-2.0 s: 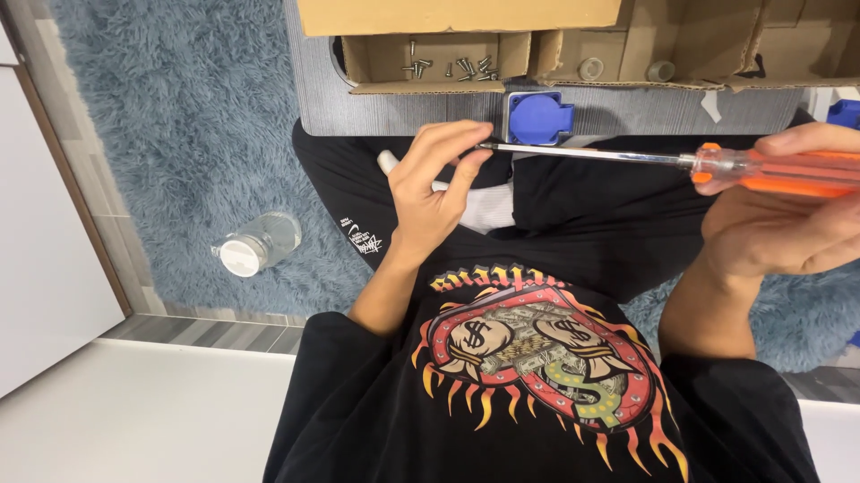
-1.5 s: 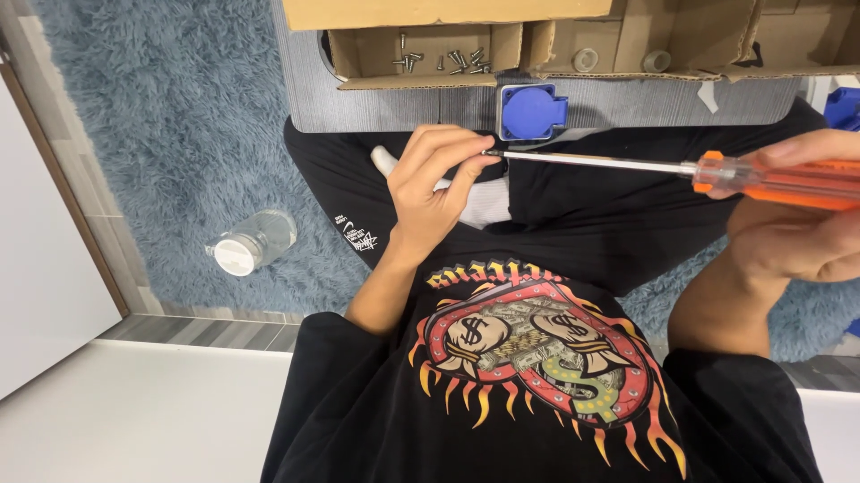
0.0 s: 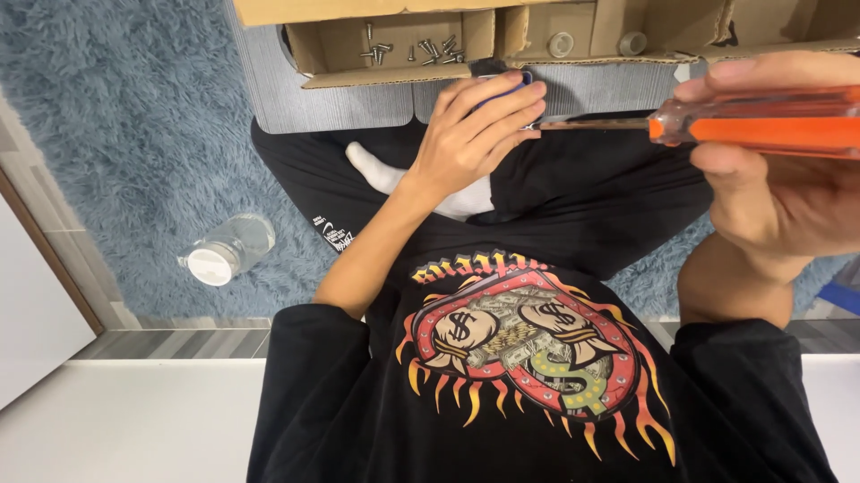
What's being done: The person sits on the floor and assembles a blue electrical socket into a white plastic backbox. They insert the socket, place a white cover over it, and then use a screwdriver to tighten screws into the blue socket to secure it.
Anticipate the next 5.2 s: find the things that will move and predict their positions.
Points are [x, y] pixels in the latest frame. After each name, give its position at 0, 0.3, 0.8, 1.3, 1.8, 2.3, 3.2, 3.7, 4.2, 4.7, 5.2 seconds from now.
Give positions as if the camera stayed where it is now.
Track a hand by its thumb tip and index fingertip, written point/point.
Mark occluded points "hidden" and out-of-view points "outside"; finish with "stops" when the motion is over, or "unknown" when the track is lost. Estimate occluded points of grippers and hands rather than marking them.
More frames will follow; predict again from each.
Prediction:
orange-handled screwdriver: [683, 125] [664, 121] [654, 132] [647, 133] [641, 136] [647, 129] [651, 128] [648, 129] [630, 135] [631, 139] [619, 144]
right hand: [709, 138]/[725, 89] [668, 140]/[735, 77] [610, 127]/[797, 69] [602, 178]/[751, 58] [618, 161]/[715, 106] [574, 168]/[730, 62] [558, 144]/[685, 118] [663, 141]/[700, 94] [582, 147]/[695, 92] [565, 180]/[682, 91] [594, 166]/[653, 133]

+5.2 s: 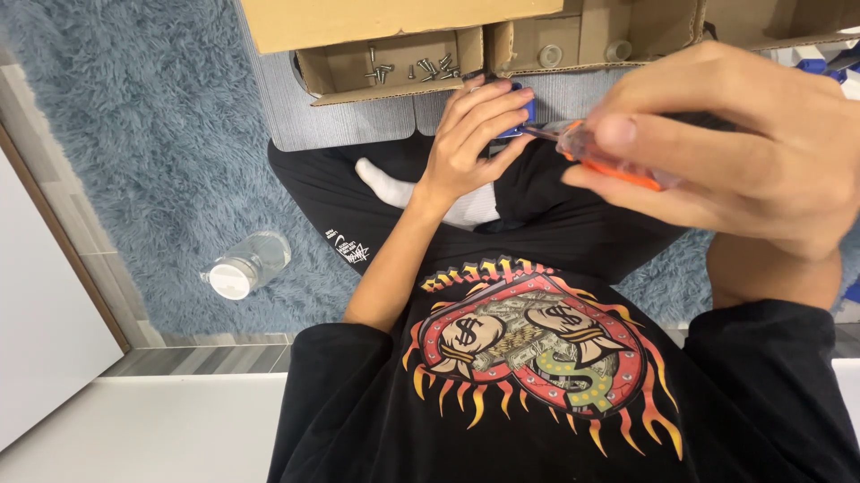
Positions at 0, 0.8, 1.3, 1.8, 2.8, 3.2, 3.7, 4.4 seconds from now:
orange-handled screwdriver: [586, 144] [586, 147] [584, 152] [567, 144] [656, 142] [457, 67] [520, 68] [668, 165]
blue socket with white backbox: [509, 110] [509, 110] [508, 113] [507, 112] [506, 103] [495, 119] [483, 118] [483, 118]
small metal screw: [372, 54] [372, 54] [372, 54] [372, 54] [372, 54] [372, 54] [383, 48] [440, 159]
left hand: [533, 129]/[526, 114] [531, 129]/[524, 114] [528, 130]/[525, 116] [527, 130]/[525, 118] [535, 128]/[528, 112] [526, 152]/[518, 137] [451, 184]/[434, 173] [441, 162]/[433, 138]
right hand: [569, 166]/[611, 130] [619, 143]/[597, 131] [546, 167]/[610, 138] [611, 170]/[577, 149] [713, 149]/[729, 86] [478, 86]/[512, 69] [559, 78]/[630, 62] [779, 178]/[711, 176]

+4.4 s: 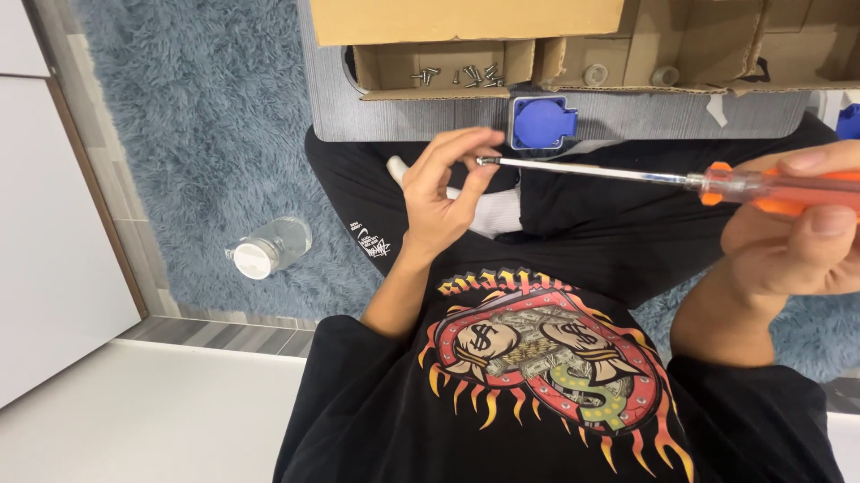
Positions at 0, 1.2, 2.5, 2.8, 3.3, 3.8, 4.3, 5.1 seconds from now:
orange-handled screwdriver: [726, 185] [723, 180] [657, 65] [648, 61] [660, 64] [656, 75] [656, 67] [643, 92]
small metal screw: [486, 160] [545, 175] hidden [570, 106] stops
left hand: [493, 161]/[489, 136] [559, 184]/[547, 155] [562, 145]/[528, 106] stops
right hand: [847, 207]/[768, 201] [793, 204]/[768, 137] [591, 86]/[766, 11] [643, 79]/[657, 41] [581, 75]/[718, 48] [694, 78]/[637, 31] [605, 71]/[673, 7] [664, 93]/[649, 43]

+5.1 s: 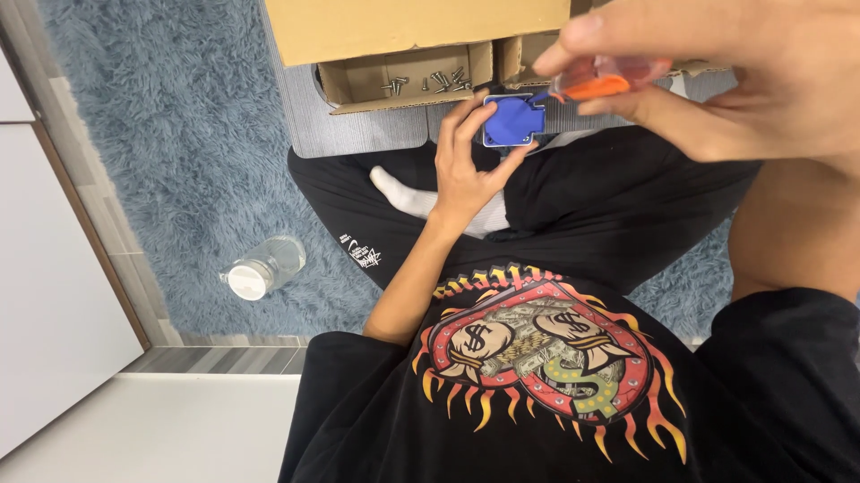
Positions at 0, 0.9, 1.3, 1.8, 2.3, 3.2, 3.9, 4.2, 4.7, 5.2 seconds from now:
orange-handled screwdriver: [578, 83] [581, 75] [582, 68] [575, 78] [576, 66] [579, 87] [601, 66] [592, 68] [666, 108] [522, 81]
left hand: [529, 140]/[489, 105] [528, 142]/[489, 107] [529, 141]/[489, 106] [528, 141]/[489, 106] [529, 139]/[490, 105] [531, 141]/[491, 106] [536, 140]/[491, 116] [536, 135]/[490, 114] [534, 136]/[490, 114] [539, 149]/[506, 115]
right hand: [600, 82]/[573, 36] [617, 79]/[546, 21] [522, 90]/[586, 22] [562, 90]/[554, 30] [544, 88]/outside [575, 101]/[556, 40] [579, 15]/outside [572, 26]/outside [774, 99]/[738, 76] [586, 98]/[639, 47]

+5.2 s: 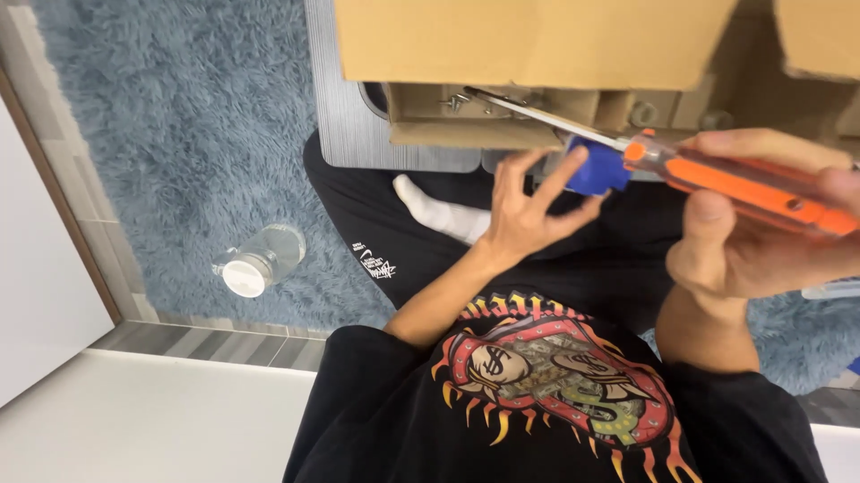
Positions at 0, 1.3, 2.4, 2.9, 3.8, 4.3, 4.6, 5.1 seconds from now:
orange-handled screwdriver: [654, 156] [774, 239] [807, 225] [793, 233] [847, 262] outside outside outside
blue socket with white backbox: [597, 166] [598, 165] [598, 165] [598, 165] [596, 171] [589, 174] [596, 180] [611, 190]
small metal screw: hidden [543, 146] [582, 144] [572, 168] [641, 241] [639, 214] [638, 209] [628, 224]
left hand: [599, 189]/[578, 153] [505, 217]/[501, 184] [555, 131]/[555, 131] [566, 163]/[561, 164] [587, 206]/[606, 172] [603, 198]/[591, 170] [624, 209]/[594, 177] [618, 211]/[623, 212]
right hand: [724, 187]/[853, 175] outside outside outside outside outside outside outside

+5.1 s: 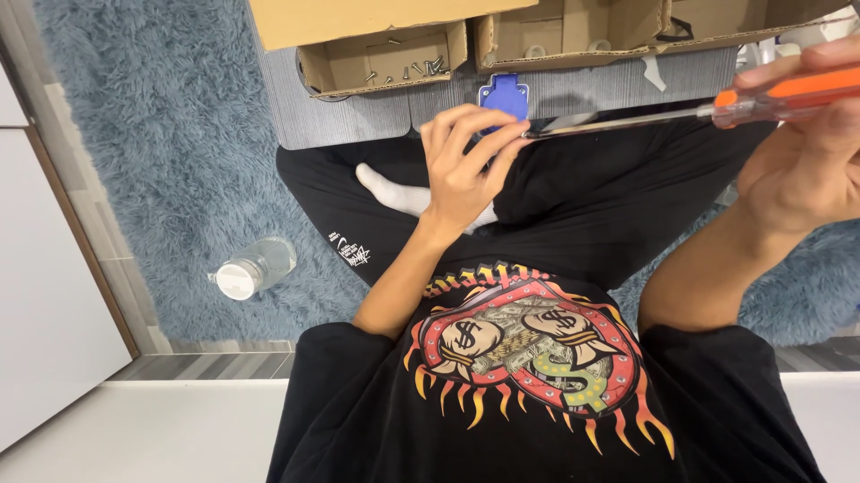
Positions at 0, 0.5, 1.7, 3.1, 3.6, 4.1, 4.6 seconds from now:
orange-handled screwdriver: [736, 107] [779, 103] [707, 94] [654, 70] [642, 70] stops
blue socket with white backbox: [504, 103] [504, 103] [505, 108] [512, 115] stops
small metal screw: [527, 134] [511, 134] [544, 121] stops
left hand: [523, 129]/[524, 127] [515, 130]/[511, 130] [524, 144]/[503, 92] [528, 138]/[502, 99] stops
right hand: [859, 106]/[805, 62] outside/[813, 84] [787, 87]/[752, 45] [599, 75]/[777, 0] [650, 62]/[649, 42] [604, 58]/[776, 4] [654, 85]/[660, 16]

